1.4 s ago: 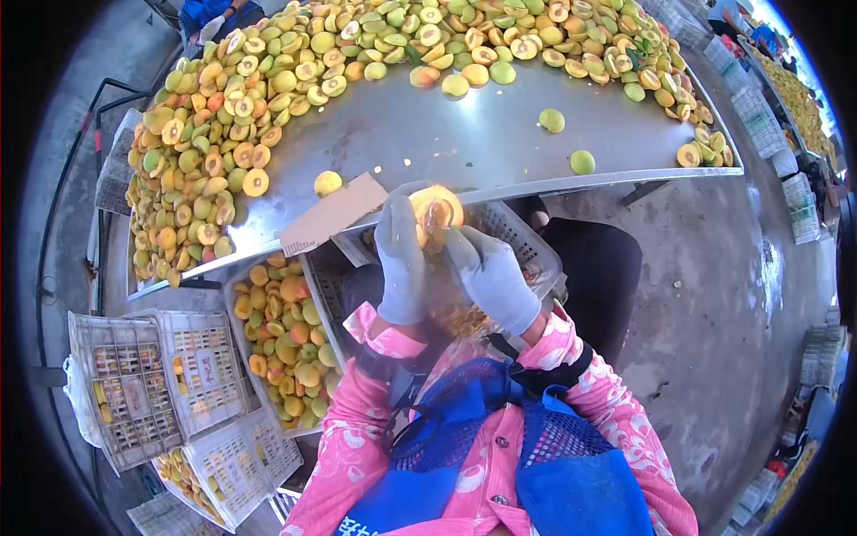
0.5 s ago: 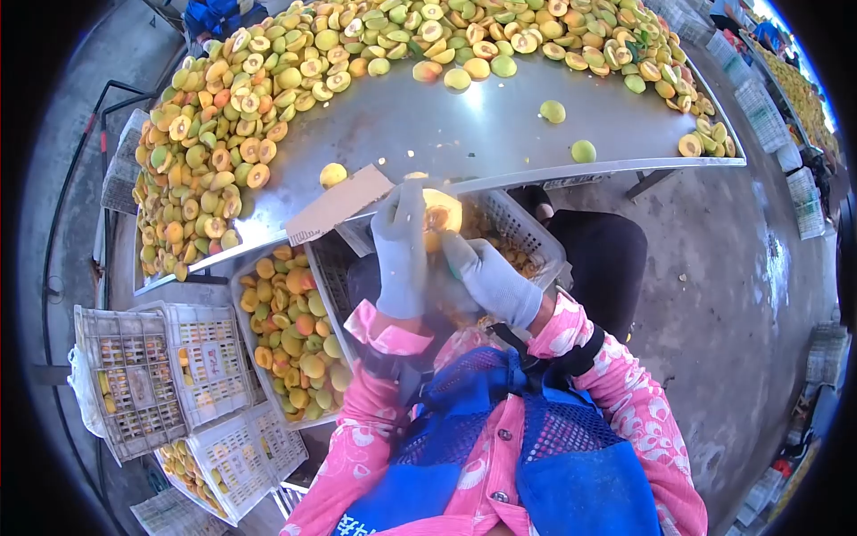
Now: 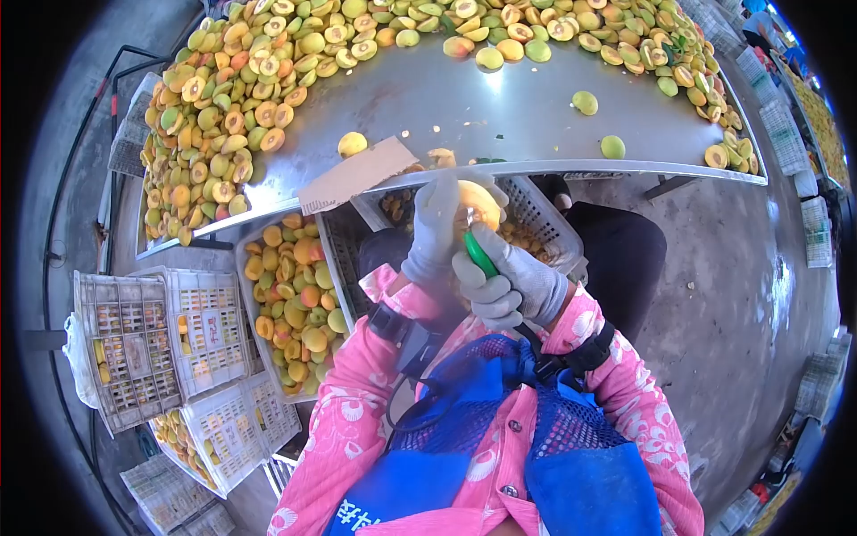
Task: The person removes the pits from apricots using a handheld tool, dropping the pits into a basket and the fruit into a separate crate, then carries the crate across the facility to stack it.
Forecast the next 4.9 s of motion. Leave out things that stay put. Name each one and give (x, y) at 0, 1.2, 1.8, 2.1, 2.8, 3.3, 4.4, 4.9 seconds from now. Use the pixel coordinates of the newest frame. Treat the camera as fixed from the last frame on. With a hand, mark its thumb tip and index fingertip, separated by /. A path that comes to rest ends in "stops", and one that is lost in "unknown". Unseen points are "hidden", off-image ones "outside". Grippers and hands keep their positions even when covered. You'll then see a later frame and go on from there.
green-handled pitting tool: (477, 251) (509, 261) (504, 249) (500, 257) (501, 260) (500, 260) (454, 222) (453, 253)
brown cardboard piece: (358, 176) (358, 176) (373, 163) (346, 177) (330, 155) (294, 180) (275, 179) (275, 179)
yellow apricot half: (352, 145) (352, 145) (352, 145) (352, 145) (352, 145) (352, 145) (435, 196) (440, 215)
left hand: (448, 173)/(487, 181) (269, 249)/(265, 252) (382, 184)/(358, 135) (319, 165)/(316, 153) (314, 136)/(317, 127) (285, 159)/(286, 152) (402, 169)/(435, 163) (414, 182)/(443, 179)
right hand: (484, 221)/(481, 277) (501, 259)/(512, 265) (491, 258)/(506, 256) (490, 262)/(504, 262) (491, 265)/(503, 267) (494, 266)/(506, 269) (455, 220)/(447, 252) (452, 235)/(448, 273)

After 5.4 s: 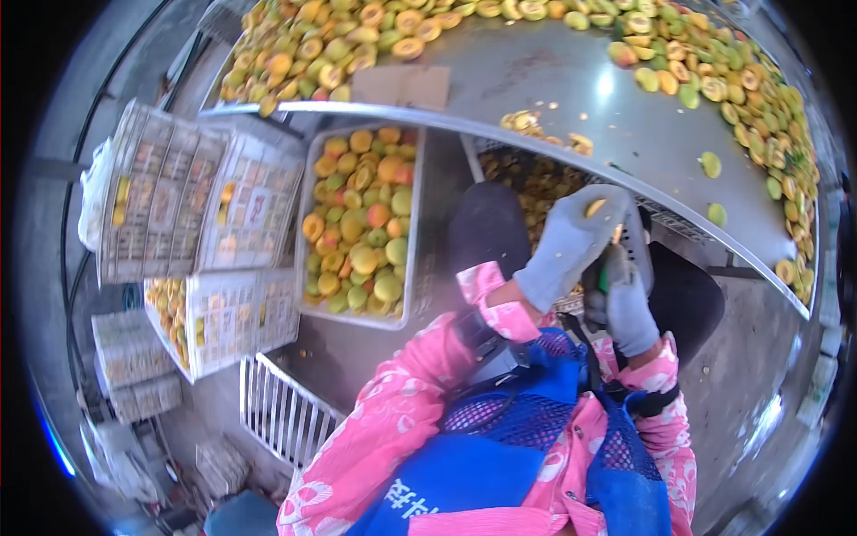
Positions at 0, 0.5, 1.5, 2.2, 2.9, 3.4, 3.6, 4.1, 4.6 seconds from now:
green-handled pitting tool: (607, 272) (594, 278) (606, 227) (567, 272) (725, 179) (750, 212) (748, 216) (749, 216) (681, 124)
yellow apricot half: (603, 214) (592, 218) (567, 189) hidden hidden hidden hidden hidden hidden
red-blushed apricot half: (621, 55) (621, 55) (621, 55) (621, 55) (621, 55) (621, 55) (621, 55) (632, 64) (648, 78)
left hand: (618, 205)/(619, 198) (610, 199)/(608, 206) (542, 159)/(568, 165) (390, 295)/(380, 280) (384, 211)/(382, 204) (531, 0)/outside (558, 15)/outside (648, 63)/(634, 46) (646, 57)/(652, 63)
right hand: (613, 244)/(594, 276) (610, 243)/(583, 287) (606, 230)/(606, 243) (558, 273)/(569, 274) (713, 183)/(718, 172) (745, 212)/(750, 207) (744, 212)/(749, 211) (746, 216)/(752, 214) (687, 127)/(672, 142)

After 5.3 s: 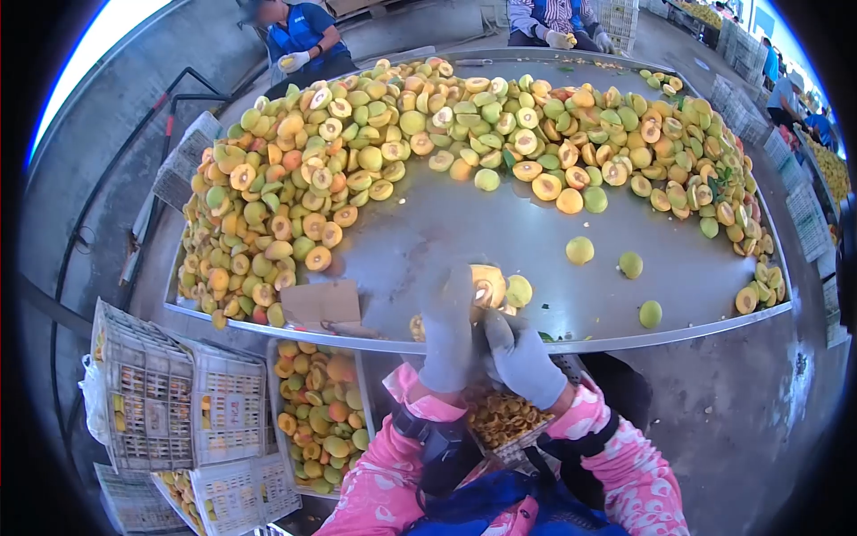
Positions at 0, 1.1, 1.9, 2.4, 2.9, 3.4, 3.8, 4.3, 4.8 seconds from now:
green-handled pitting tool: (487, 316) (506, 408) (515, 423) (513, 408) (532, 381) (516, 379) (508, 398) (512, 407) (522, 397)
red-blushed apricot half: (485, 287) (476, 368) hidden hidden hidden hidden hidden hidden hidden
yellow apricot half: hidden (497, 308) (497, 308) (497, 308) (508, 314) (498, 362) (497, 383) (522, 398) (528, 384)
left hand: (477, 272)/(485, 266) (450, 359)/(464, 353) (355, 460)/(347, 452) (392, 387)/(389, 376) (522, 315)/(509, 298) (499, 354)/(506, 337) (507, 367)/(499, 353) (500, 394)/(515, 377) (520, 362)/(533, 361)
right hand: (486, 316)/(480, 333) (508, 391)/(503, 420) (501, 421)/(515, 421) (506, 414)/(515, 410) (528, 388)/(532, 386) (508, 403)/(505, 397) (509, 407)/(508, 404) (515, 409)/(503, 401) (528, 403)/(504, 415)

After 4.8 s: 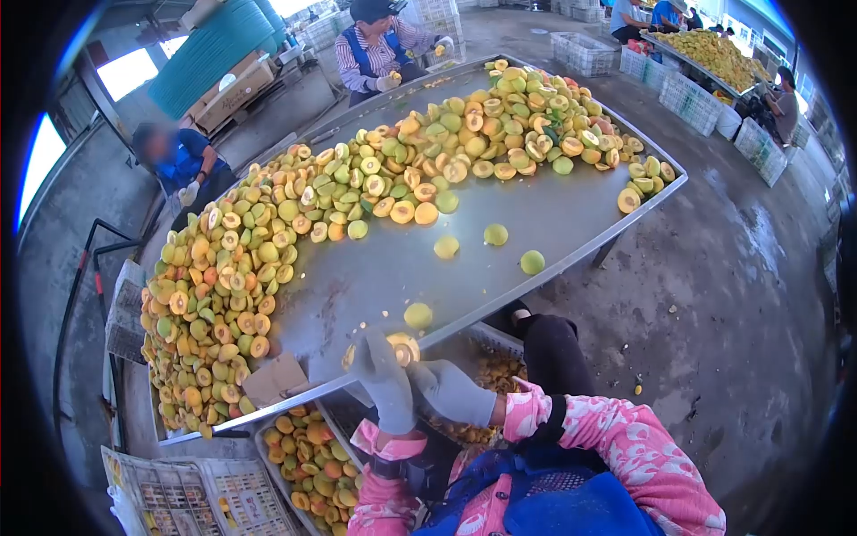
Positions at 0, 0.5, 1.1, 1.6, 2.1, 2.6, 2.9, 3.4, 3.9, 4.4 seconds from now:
green-handled pitting tool: (408, 363) (395, 355) (409, 354) (412, 368) (414, 384) (424, 426) (414, 433) (459, 385) (458, 397) (466, 363)
yellow apricot half: (402, 350) (382, 343) (386, 338) (383, 337) (398, 350) (405, 400) (400, 403) hidden hidden hidden
left hand: (383, 335)/(397, 332) (374, 331)/(366, 323) (361, 324)/(377, 316) (376, 320)/(387, 317) (377, 325)/(402, 339) (377, 375)/(407, 390) (361, 383)/(394, 390) (287, 440)/(287, 440) (289, 435)/(288, 440) (431, 299)/(413, 289)
right hand: (410, 364)/(407, 384) (397, 362)/(393, 361) (399, 353)/(399, 363) (411, 351)/(415, 365) (400, 355)/(418, 397) (416, 403)/(433, 438) (405, 414)/(424, 445) (449, 391)/(463, 384) (453, 402)/(460, 395) (462, 369)/(464, 365)

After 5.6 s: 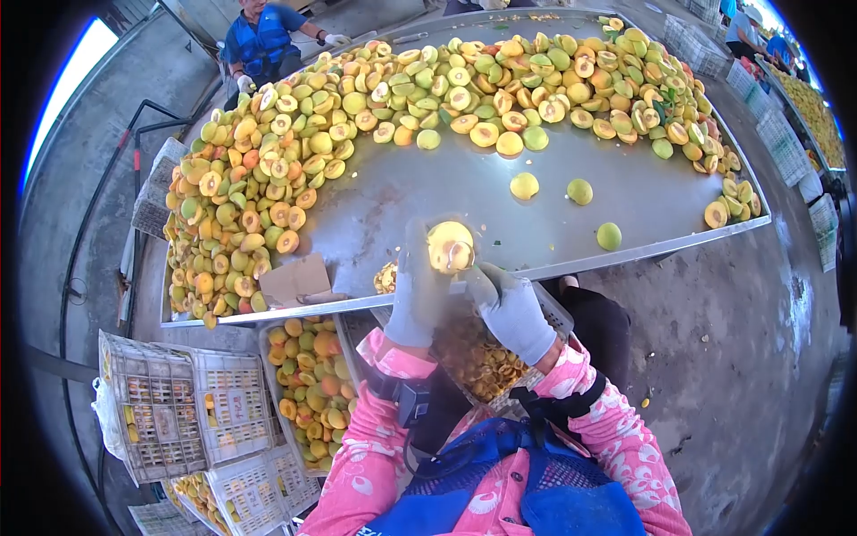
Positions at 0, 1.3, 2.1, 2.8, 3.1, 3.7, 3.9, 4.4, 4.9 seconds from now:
green-handled pitting tool: (467, 273) (463, 286) (432, 271) (432, 269) (443, 273) (450, 322) (447, 337) (492, 316) (500, 350)
yellow-green apricot half: (450, 247) (451, 267) (420, 248) (418, 248) (435, 249) (453, 277) (436, 282) (339, 368) hidden
left hand: (459, 241)/(445, 227) (439, 260)/(425, 232) (416, 244)/(412, 231) (408, 235)/(401, 220) (432, 225)/(440, 226) (433, 249)/(456, 258) (400, 265)/(429, 263) (321, 367)/(325, 357) (276, 347)/(262, 348)
right hand: (471, 279)/(467, 275) (458, 290)/(464, 287) (440, 282)/(434, 267) (428, 280)/(425, 281) (443, 270)/(437, 298) (448, 298)/(452, 351) (439, 345)/(441, 341) (483, 319)/(499, 311) (494, 352)/(506, 349)

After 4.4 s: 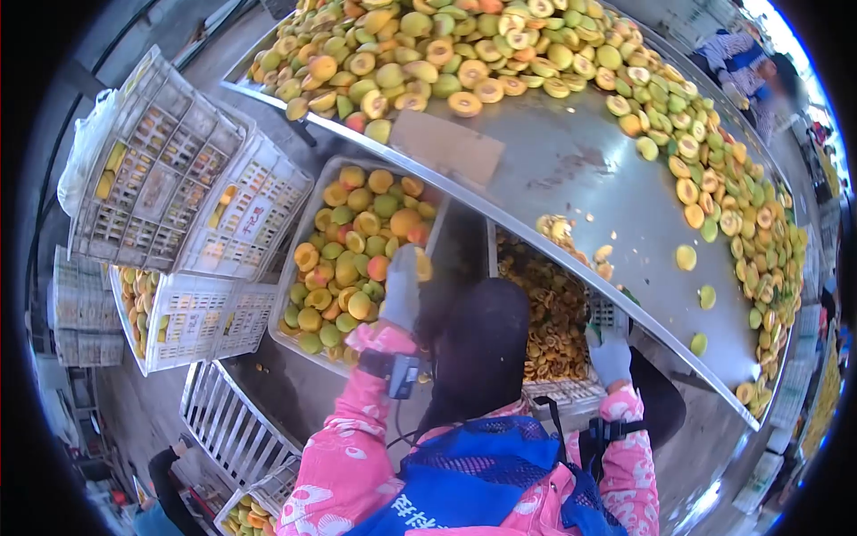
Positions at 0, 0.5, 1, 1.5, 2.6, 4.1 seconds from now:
green-handled pitting tool: (595, 330) (570, 358) (561, 361) (571, 347) (672, 313) (660, 281)
orange apricot half: (465, 103) (465, 103) (465, 103) (465, 103) (679, 285) (697, 269)
left hand: (414, 254)/(421, 245) (363, 191)/(344, 180) (311, 207)/(295, 200) (350, 199)/(340, 185) (686, 257)/(682, 263) (714, 256)/(701, 244)
right hand: (590, 327)/(599, 329) (566, 357)/(573, 360) (557, 357)/(564, 363) (562, 348)/(571, 348) (669, 320)/(661, 314) (667, 284)/(645, 288)

